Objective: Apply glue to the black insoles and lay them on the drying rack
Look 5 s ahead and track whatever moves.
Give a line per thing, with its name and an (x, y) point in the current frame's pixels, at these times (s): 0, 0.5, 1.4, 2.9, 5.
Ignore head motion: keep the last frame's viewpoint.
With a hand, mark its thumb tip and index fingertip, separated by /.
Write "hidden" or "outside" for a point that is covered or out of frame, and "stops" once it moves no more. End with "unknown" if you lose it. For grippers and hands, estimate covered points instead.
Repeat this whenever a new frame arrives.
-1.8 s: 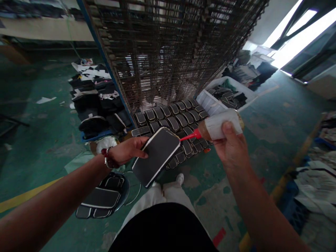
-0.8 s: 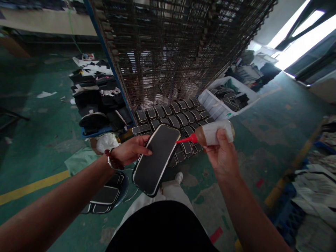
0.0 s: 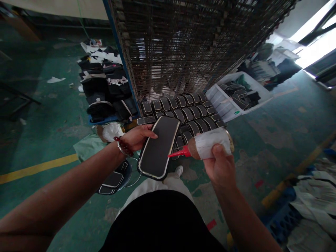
glue squeeze bottle with red nozzle: (209, 145) (206, 148) (209, 146) (258, 157) (236, 159)
black insole with white edge: (160, 147) (155, 140) (160, 134) (151, 146) (153, 148)
left hand: (158, 138)/(165, 129) (150, 132)/(156, 122) (150, 132)/(151, 125) (155, 143)/(153, 140) (170, 144)/(170, 145)
right hand: (216, 144)/(214, 135) (212, 149)/(210, 139) (217, 146)/(213, 139) (269, 161)/(258, 152) (236, 158)/(236, 158)

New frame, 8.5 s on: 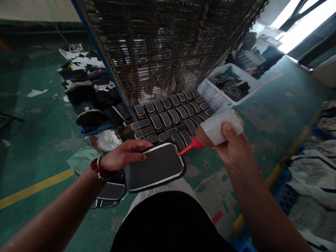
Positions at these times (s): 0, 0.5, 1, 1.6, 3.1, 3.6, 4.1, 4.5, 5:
glue squeeze bottle with red nozzle: (218, 129) (222, 130) (219, 124) (209, 134) (219, 146) (212, 156) (222, 149) (212, 156) (203, 158)
black insole with white edge: (154, 167) (154, 160) (155, 161) (153, 162) (154, 146) (157, 147) stops
left hand: (149, 158)/(156, 151) (149, 151)/(151, 145) (151, 149)/(150, 143) (152, 146)/(151, 140) (140, 145)/(141, 136) (142, 147)/(142, 139) (144, 148)/(143, 140) (143, 148)/(141, 140) (144, 149)/(139, 142)
right hand: (225, 123)/(218, 123) (232, 122)/(224, 123) (229, 117)/(222, 117) (217, 128)/(211, 128) (229, 148)/(224, 135) (221, 157)/(215, 144) (230, 150)/(225, 138) (220, 157)/(216, 144) (214, 153)/(207, 147)

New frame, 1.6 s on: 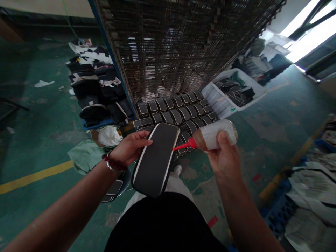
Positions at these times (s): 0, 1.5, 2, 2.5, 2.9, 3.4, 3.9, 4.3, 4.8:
glue squeeze bottle with red nozzle: (214, 136) (222, 149) (214, 158) (225, 152) (214, 159) (205, 160) (224, 142) (217, 147) (200, 155)
black insole with white edge: (156, 159) (157, 143) (159, 143) (160, 144) (159, 143) (159, 143) (161, 148) (160, 144) (166, 130)
left hand: (155, 144)/(154, 138) (143, 142)/(144, 133) (144, 144)/(145, 136) (146, 146)/(145, 137) (145, 145)/(143, 137) (145, 146)/(142, 139) (147, 147)/(148, 137) (145, 145)/(146, 136) (160, 140)/(158, 139)
right hand: (223, 130)/(216, 131) (233, 151)/(229, 138) (224, 160)/(219, 147) (234, 153)/(229, 141) (223, 160)/(220, 147) (217, 155)/(210, 149) (233, 140)/(228, 134) (225, 146)/(221, 138) (209, 149)/(200, 146)

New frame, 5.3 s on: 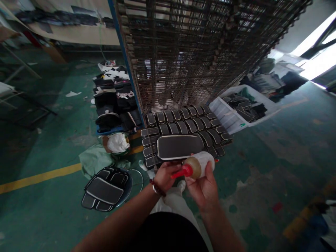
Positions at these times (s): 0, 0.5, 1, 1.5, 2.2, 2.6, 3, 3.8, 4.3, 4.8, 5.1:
glue squeeze bottle with red nozzle: (198, 165) (196, 165) (254, 146) (241, 144) (236, 144) (232, 148) (225, 156) (232, 158) (223, 170) (220, 177) (222, 176)
black insole with white edge: (180, 147) (173, 155) (172, 159) (168, 159) (168, 159) (168, 161) (167, 163) (169, 168) (168, 164) (165, 158) (163, 154)
left hand: (180, 164)/(176, 161) (170, 143)/(175, 137) (161, 158)/(170, 139) (158, 154)/(167, 139) (157, 158)/(168, 140) (161, 159)/(170, 145) (164, 159)/(170, 150) (166, 160)/(172, 152) (166, 156)/(172, 149) (162, 151)/(169, 143) (160, 148)/(165, 141)
right hand: (207, 160)/(199, 156) (202, 156)/(194, 153) (266, 142)/(261, 137) (251, 140)/(247, 139) (247, 140)/(241, 139) (242, 143)/(237, 142) (234, 153)/(229, 152) (241, 156)/(235, 152) (229, 170)/(229, 160) (224, 180)/(227, 166) (227, 178)/(231, 166)

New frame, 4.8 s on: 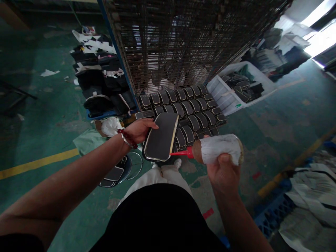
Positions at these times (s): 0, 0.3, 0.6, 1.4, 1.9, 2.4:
glue squeeze bottle with red nozzle: (216, 150) (219, 149) (221, 146) (214, 122) (205, 126) (204, 133)
black insole with white edge: (161, 137) (159, 133) (162, 130) (170, 135) (169, 130) (163, 124)
left hand: (158, 129)/(165, 122) (155, 127)/(161, 120) (155, 128)/(158, 121) (166, 137)/(168, 129) (166, 134)/(170, 127) (156, 131)/(157, 126)
right hand: (221, 152)/(225, 139) (224, 150)/(228, 139) (228, 146)/(228, 138) (224, 116)/(220, 115) (210, 123)/(211, 117) (210, 127)/(205, 129)

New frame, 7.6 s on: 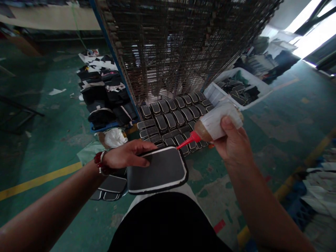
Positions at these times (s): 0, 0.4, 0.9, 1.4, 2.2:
glue squeeze bottle with red nozzle: (217, 122) (216, 126) (219, 131) (221, 134) (211, 129)
black insole with white edge: (157, 170) (155, 169) (154, 163) (152, 157) (152, 159)
left hand: (152, 166)/(163, 160) (148, 164)/(160, 156) (147, 159)/(155, 151) (146, 153)/(153, 144) (146, 155)/(154, 147)
right hand: (225, 116)/(222, 118) (224, 118)/(218, 120) (228, 124)/(222, 123) (230, 127)/(222, 127) (219, 122)/(212, 124)

